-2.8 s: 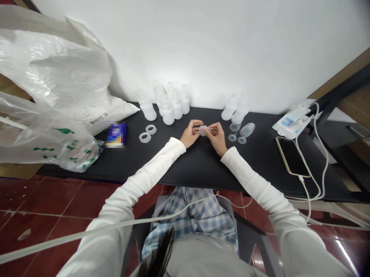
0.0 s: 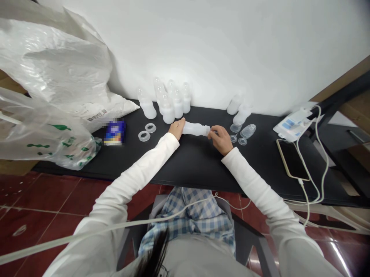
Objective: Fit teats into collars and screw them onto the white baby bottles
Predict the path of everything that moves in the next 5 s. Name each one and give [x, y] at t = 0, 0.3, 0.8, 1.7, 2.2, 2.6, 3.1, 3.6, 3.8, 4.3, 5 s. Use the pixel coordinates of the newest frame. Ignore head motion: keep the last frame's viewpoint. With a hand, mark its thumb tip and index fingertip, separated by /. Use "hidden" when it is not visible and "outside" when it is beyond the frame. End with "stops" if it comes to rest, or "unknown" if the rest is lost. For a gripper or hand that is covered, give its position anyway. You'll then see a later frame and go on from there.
white baby bottle: [193, 129] [193, 129] [193, 126] [193, 128] [194, 130] [193, 128] [197, 127] [198, 127] [197, 129] [154, 109] [153, 113]
translucent collar with teat: [207, 131] [207, 130] [207, 126] [206, 129] [206, 132] [206, 130] [212, 129] [213, 129] [212, 130] [146, 103] [148, 104]
left hand: [183, 118]/[185, 126] [183, 118]/[184, 127] [183, 116]/[183, 125] [183, 118]/[184, 126] [184, 118]/[187, 124] [184, 118]/[186, 125] [196, 131]/[193, 121] [195, 133]/[194, 122] [193, 134]/[192, 123] [167, 117]/[153, 110] [158, 117]/[148, 118]
right hand: [213, 133]/[207, 138] [212, 133]/[207, 137] [208, 131]/[207, 126] [209, 131]/[207, 130] [209, 130]/[208, 132] [203, 135]/[205, 125] [209, 132]/[209, 124] [210, 132]/[210, 123] [209, 132]/[209, 124] [222, 124]/[222, 131] [225, 128]/[226, 131]

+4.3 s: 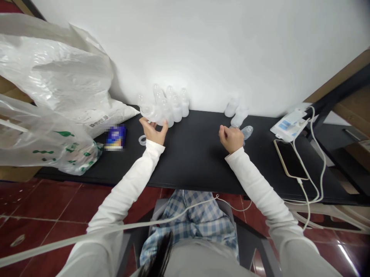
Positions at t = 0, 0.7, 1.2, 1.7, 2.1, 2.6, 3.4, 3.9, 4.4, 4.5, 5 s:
translucent collar ring: hidden hidden hidden [184, 138] [198, 138] [198, 127] [203, 134] stops
clear silicone teat: hidden hidden hidden hidden hidden [217, 128] [205, 133] stops
left hand: [166, 122]/[153, 115] [158, 121]/[148, 122] [161, 129]/[150, 126] [187, 139]/[184, 134] [198, 142]/[198, 133] [194, 125]/[193, 127] [205, 134]/[203, 131] [205, 133]/[202, 134] [205, 135]/[201, 136] [205, 135]/[201, 136] [205, 135]/[200, 133]
right hand: [220, 126]/[220, 133] [223, 131]/[224, 133] [225, 130]/[227, 127] [228, 135]/[223, 123] [229, 137]/[219, 126] [219, 127]/[216, 125] [204, 134]/[209, 130] [202, 133]/[206, 134] [201, 135]/[207, 137] [201, 135]/[207, 137] [203, 134]/[205, 133]

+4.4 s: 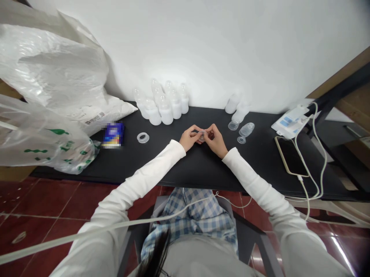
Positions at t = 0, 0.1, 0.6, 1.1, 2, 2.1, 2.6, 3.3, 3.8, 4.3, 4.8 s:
translucent collar ring: [202, 135] [202, 135] [202, 133] [201, 134] [202, 133] [202, 133] [203, 131] [234, 119] [254, 118] [219, 119] [207, 129]
clear silicone teat: [203, 134] [203, 134] [203, 132] [202, 133] [203, 133] [203, 132] [206, 127] [241, 122] [258, 121] [225, 121] [218, 127]
white baby bottle: [240, 113] [240, 113] [240, 113] [240, 113] [240, 113] [240, 113] [240, 113] [240, 113] [246, 109] [206, 120] [196, 127]
left hand: [206, 132]/[201, 133] [206, 133]/[201, 133] [205, 133]/[200, 130] [205, 134]/[198, 132] [205, 135]/[199, 132] [205, 134]/[199, 131] [205, 132]/[201, 128] [222, 121]/[220, 114] [249, 112]/[241, 106] [209, 127]/[204, 115] [200, 135]/[199, 121]
right hand: [202, 133]/[207, 134] [202, 132]/[207, 134] [203, 131]/[206, 130] [202, 132]/[206, 132] [200, 134]/[206, 131] [201, 133]/[205, 130] [207, 130]/[208, 125] [238, 114]/[241, 119] [256, 115]/[258, 116] [223, 120]/[224, 117] [210, 132]/[208, 133]

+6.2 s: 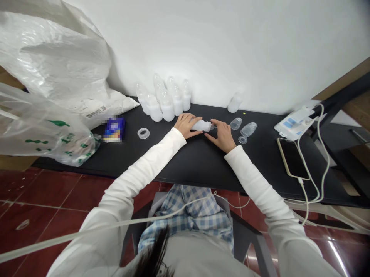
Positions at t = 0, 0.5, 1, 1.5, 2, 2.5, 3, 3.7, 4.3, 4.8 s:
translucent collar ring: [208, 126] [208, 128] [208, 127] [208, 127] [209, 128] [210, 129] [208, 124] [204, 120] [211, 131] [213, 132]
clear silicone teat: [213, 128] [213, 128] [213, 129] [213, 128] [216, 132] [216, 128] [215, 125] [210, 120] hidden hidden
white baby bottle: [197, 125] [197, 125] [197, 124] [196, 124] [196, 123] [197, 122] [196, 122] [193, 120] [199, 131] [203, 130]
clear dome bottle cap: [236, 123] [236, 123] [236, 123] [236, 123] [236, 123] [236, 123] [229, 122] [219, 121] [216, 131] [217, 133]
left hand: [202, 132]/[201, 118] [201, 132]/[202, 119] [201, 131]/[202, 118] [201, 131]/[201, 117] [199, 125]/[204, 122] [201, 126]/[203, 125] [201, 127]/[201, 117] [198, 125]/[196, 114] [206, 138]/[205, 124] [206, 135]/[209, 125]
right hand: [207, 131]/[209, 122] [209, 129]/[209, 129] [206, 133]/[209, 122] [206, 132]/[208, 123] [208, 129]/[209, 129] [214, 125]/[214, 135] [229, 121]/[230, 115] [224, 119]/[224, 117] [218, 125]/[215, 129] [222, 127]/[215, 130]

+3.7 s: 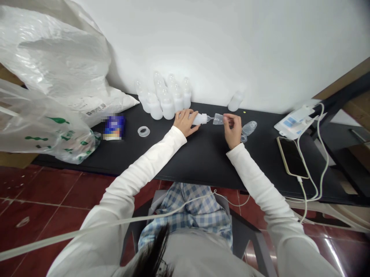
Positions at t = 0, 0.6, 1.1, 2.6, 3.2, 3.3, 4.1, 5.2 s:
translucent collar ring: [204, 119] [211, 130] [213, 131] [181, 102] stops
clear silicone teat: [210, 119] hidden hidden [181, 95] stops
white baby bottle: [194, 119] [199, 129] [203, 129] [181, 113] stops
clear dome bottle cap: [219, 119] [216, 130] [217, 132] [181, 96] stops
translucent collar ring: [143, 132] [143, 132] [143, 132] [142, 132] [209, 138] [214, 131] [209, 122] [214, 125]
clear silicone teat: [244, 138] [244, 138] [244, 138] [243, 138] [235, 134] [234, 133] [219, 126] [217, 124]
left hand: [199, 124]/[197, 112] [206, 136]/[205, 122] [206, 133]/[209, 124] [168, 125]/[159, 117] [213, 140]/[212, 135] [216, 133]/[215, 130] [206, 115]/[205, 119] [216, 125]/[213, 124]
right hand: [224, 117]/[224, 116] [218, 124]/[216, 127] [222, 125]/[216, 129] [243, 138]/[239, 135] [231, 132]/[225, 133] [232, 132]/[225, 132] [220, 124]/[220, 121] [215, 126]/[218, 122]

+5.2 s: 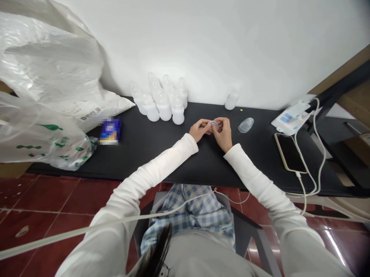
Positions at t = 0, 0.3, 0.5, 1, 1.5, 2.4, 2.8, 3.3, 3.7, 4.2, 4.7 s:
left hand: [214, 124]/[211, 123] [214, 126]/[210, 124] [213, 126]/[209, 124] [213, 126]/[208, 127] [210, 127]/[208, 127] stops
right hand: [212, 125]/[215, 121] [210, 126]/[214, 121] [211, 124]/[213, 121] [208, 125]/[212, 126] [208, 125]/[211, 126] [208, 126]/[209, 125] [207, 127]/[209, 125] stops

